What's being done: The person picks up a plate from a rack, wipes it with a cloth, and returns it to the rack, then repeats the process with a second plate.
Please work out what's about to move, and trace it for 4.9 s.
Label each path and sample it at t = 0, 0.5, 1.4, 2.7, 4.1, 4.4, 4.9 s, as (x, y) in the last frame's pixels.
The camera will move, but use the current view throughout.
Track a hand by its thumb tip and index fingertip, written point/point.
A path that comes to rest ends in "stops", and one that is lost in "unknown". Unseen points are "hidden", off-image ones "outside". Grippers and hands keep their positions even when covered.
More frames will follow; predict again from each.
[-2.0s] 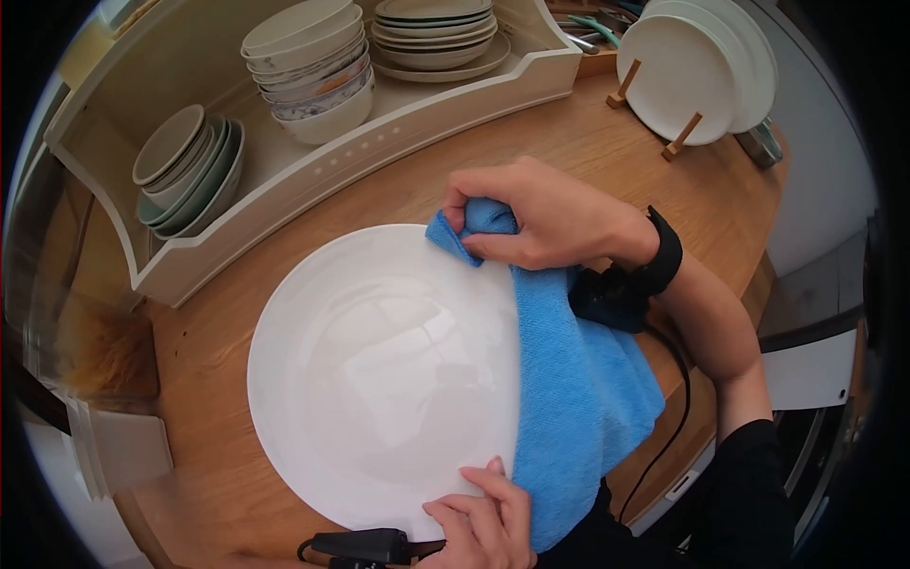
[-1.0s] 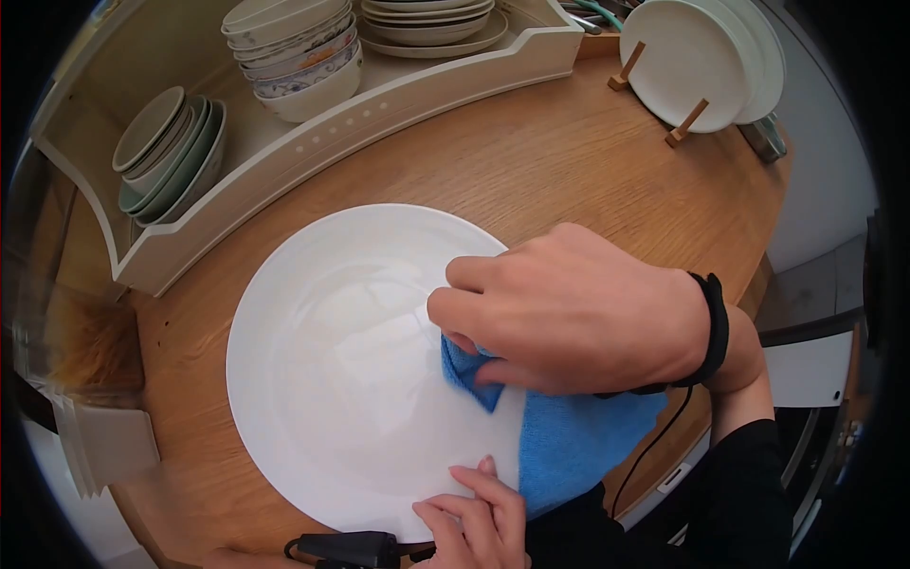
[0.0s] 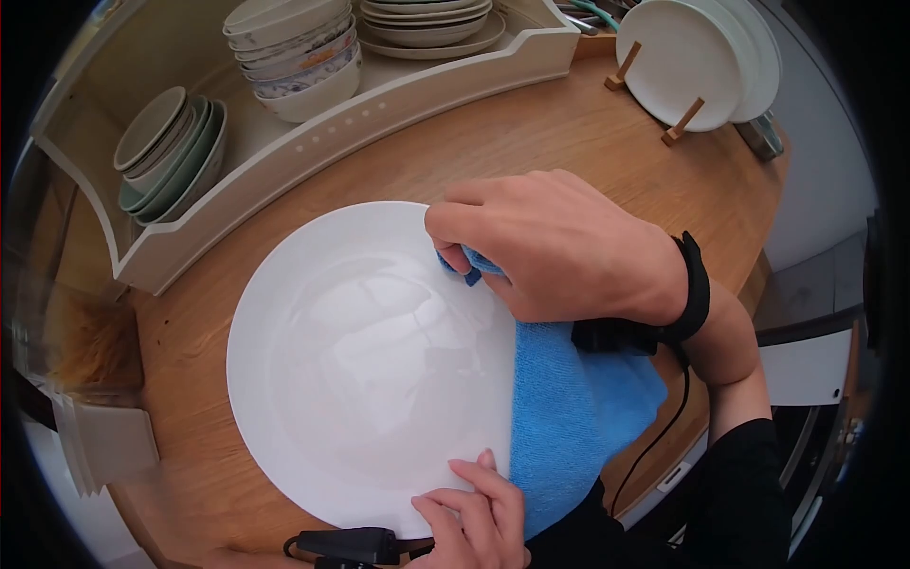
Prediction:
left hand: (464, 485)/(482, 446) (463, 482)/(484, 445) (464, 477)/(483, 444) (493, 469)/(477, 468) (467, 474)/(481, 445) stops
right hand: (490, 256)/(473, 251) (471, 330)/(478, 275) (465, 336)/(463, 279) (432, 284)/(445, 259) (428, 312)/(461, 266) (427, 286)/(450, 261) (449, 331)/(430, 319)

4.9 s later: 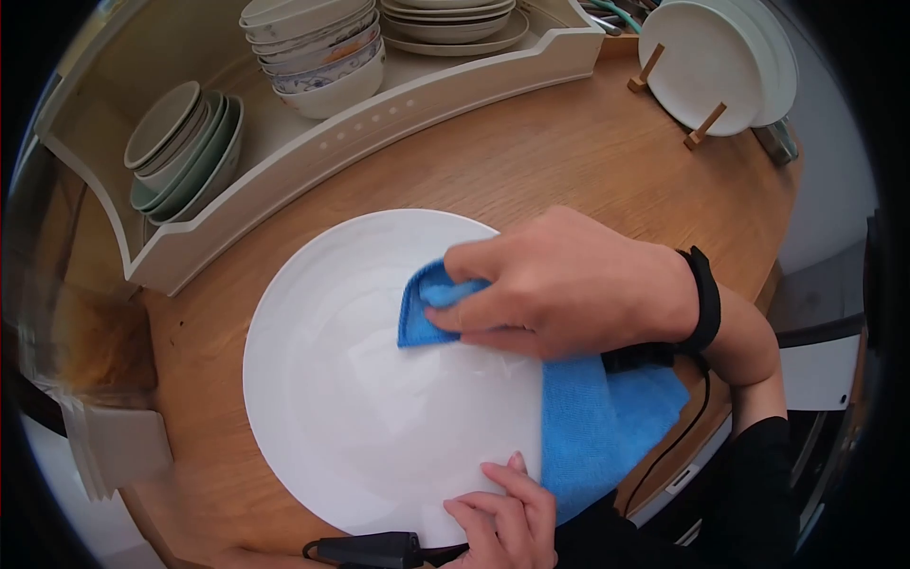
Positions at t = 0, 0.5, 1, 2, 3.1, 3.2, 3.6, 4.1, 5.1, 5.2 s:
large white plate: (407, 376) (418, 375) (402, 380) (395, 376) (387, 383) (385, 385) (385, 397) (382, 423) (389, 414) (385, 410)
blue cloth: (590, 398) (596, 396) (585, 396) (575, 402) (555, 340) (558, 333) (570, 447) (598, 511) (576, 457) (560, 451)
left hand: (498, 486)/(512, 449) (502, 476)/(514, 446) (502, 487)/(505, 456) (496, 492)/(496, 460) (506, 500)/(495, 462) (506, 503)/(491, 465) (513, 500)/(493, 469) (503, 514)/(482, 495) (505, 512)/(466, 508) (495, 513)/(466, 506)
right hand: (482, 338)/(462, 325) (504, 295)/(454, 279) (459, 307)/(424, 284) (447, 306)/(404, 279) (459, 213)/(393, 230) (428, 199)/(376, 215) (354, 342)/(307, 302) (396, 465)/(347, 431) (412, 352)/(372, 331) (363, 332)/(344, 314)

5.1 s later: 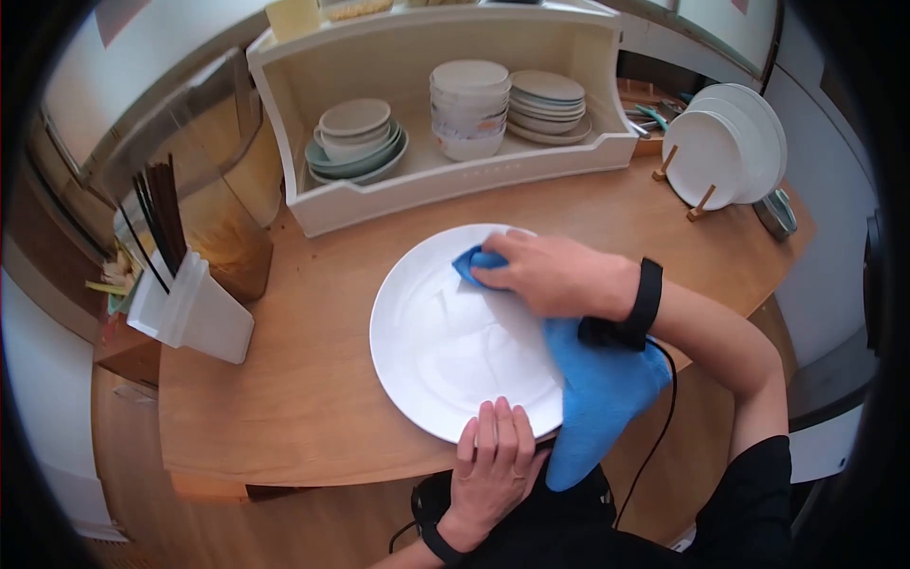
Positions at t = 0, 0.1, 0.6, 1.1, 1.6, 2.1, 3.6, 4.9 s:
blue cloth: (597, 377) (587, 363) (532, 396) (511, 388) (528, 340) (496, 405) (583, 365) (539, 426)
left hand: (536, 446)/(519, 407) (531, 441)/(518, 408) (519, 446)/(523, 415) (529, 450)/(527, 424) (517, 444)/(520, 415) (531, 468)/(534, 446) (531, 448)/(520, 422) (530, 458)/(530, 446)
right hand: (509, 285)/(485, 273) (482, 271)/(469, 263) (434, 357)/(415, 345) (466, 364)/(410, 355) (479, 261)/(430, 252) (437, 373)/(368, 362) (527, 278)/(503, 246) (481, 423)/(436, 438)

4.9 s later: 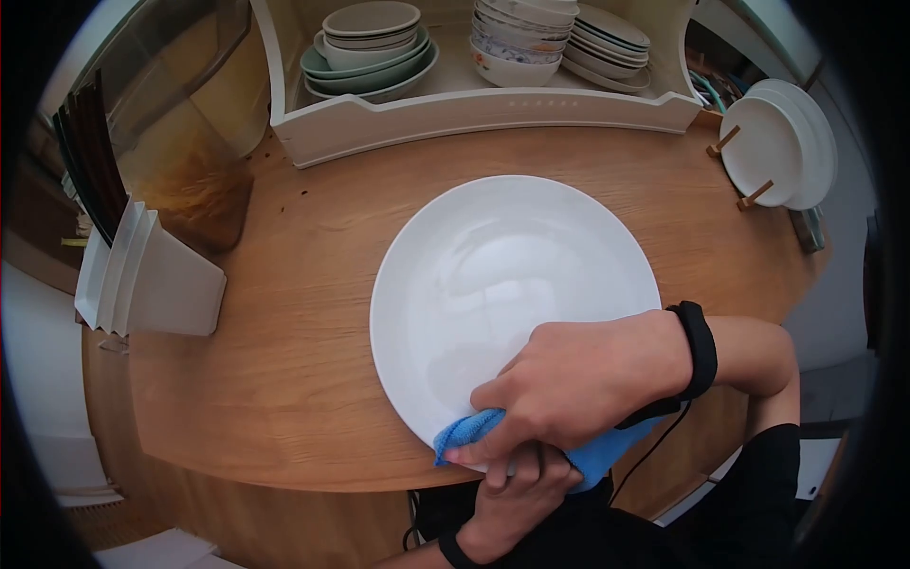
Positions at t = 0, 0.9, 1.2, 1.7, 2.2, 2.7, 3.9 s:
large white plate: (515, 319) (513, 323) (511, 321) (526, 320) (542, 320) (540, 321) (523, 321)
blue cloth: (594, 452) (588, 384) (614, 361) (679, 348) (687, 383) (610, 424) (683, 342)
left hand: (555, 460)/(561, 451) (563, 458)/(566, 423) (552, 445)/(552, 425) (560, 446)/(553, 426) (556, 443)/(572, 421) (558, 442)/(562, 424) (564, 443)/(563, 425)
right hand: (523, 442)/(463, 456) (489, 258)/(426, 230) (555, 213)/(489, 196) (650, 232)/(607, 220) (680, 342)/(652, 299) (635, 464)/(606, 420) (659, 258)/(623, 266)

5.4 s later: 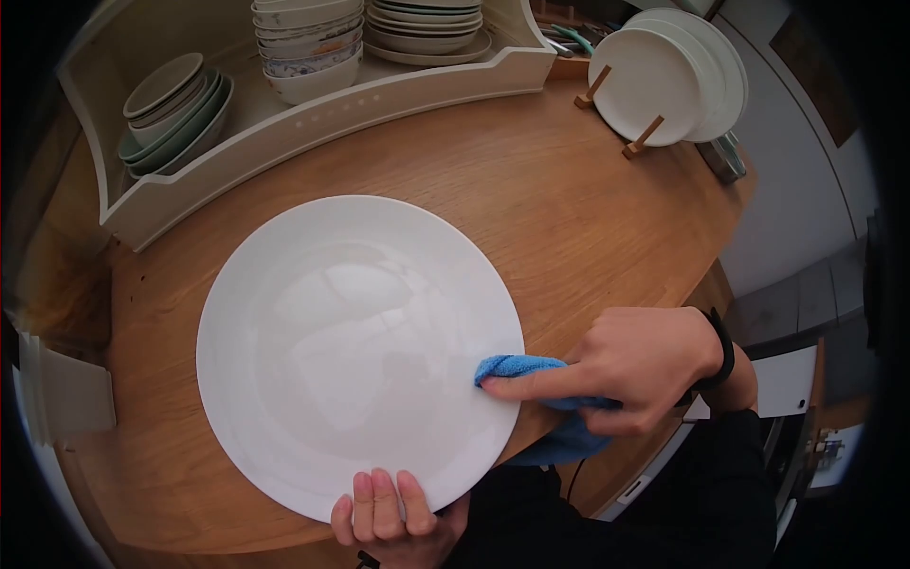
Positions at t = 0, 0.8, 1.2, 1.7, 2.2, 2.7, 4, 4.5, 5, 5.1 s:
blue cloth: (557, 413) (494, 463) (578, 387) (572, 339) (562, 318) (556, 381) (532, 407) (478, 455) (545, 365) (545, 361)
right hand: (590, 408)/(495, 375) (564, 488)/(463, 460) (583, 349)/(486, 351) (484, 224)/(392, 225) (457, 222)/(375, 222) (562, 400)/(460, 337) (534, 425)/(477, 339) (520, 502)/(438, 440) (557, 377)/(475, 305) (548, 369)/(469, 297)

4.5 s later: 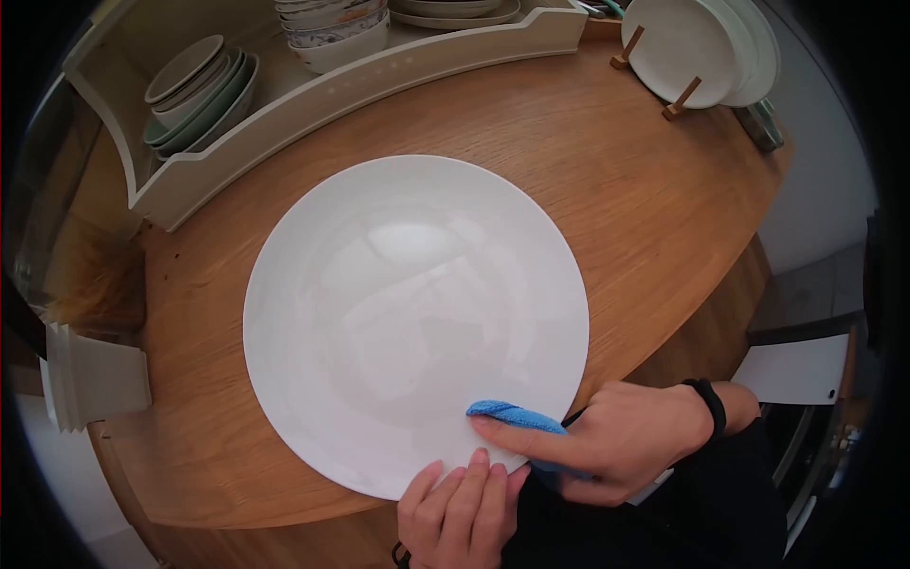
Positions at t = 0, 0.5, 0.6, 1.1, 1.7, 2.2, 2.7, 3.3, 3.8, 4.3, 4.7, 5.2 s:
blue cloth: (526, 422) (597, 326) (597, 321) (518, 408) (590, 355) (590, 322) (554, 432) (565, 418) (600, 389) (549, 417) (527, 372) (521, 378)
left hand: (506, 473)/(497, 464) (446, 483)/(411, 460) (444, 479)/(415, 458) (477, 468)/(461, 455) (435, 487)/(400, 468) (459, 477)/(410, 463) (538, 444)/(505, 434) (548, 427)/(501, 397) (540, 420)/(503, 395) (536, 435)/(506, 401) (531, 440)/(489, 399) (500, 454)/(438, 416)
right hand: (566, 474)/(486, 406) (608, 339)/(525, 262) (599, 330)/(518, 253) (559, 470)/(486, 384) (609, 363)/(516, 312) (596, 331)/(513, 267) (587, 449)/(492, 380) (603, 436)/(517, 385) (637, 420)/(578, 378) (568, 429)/(527, 424) (567, 410)/(534, 393) (562, 421)/(502, 401)

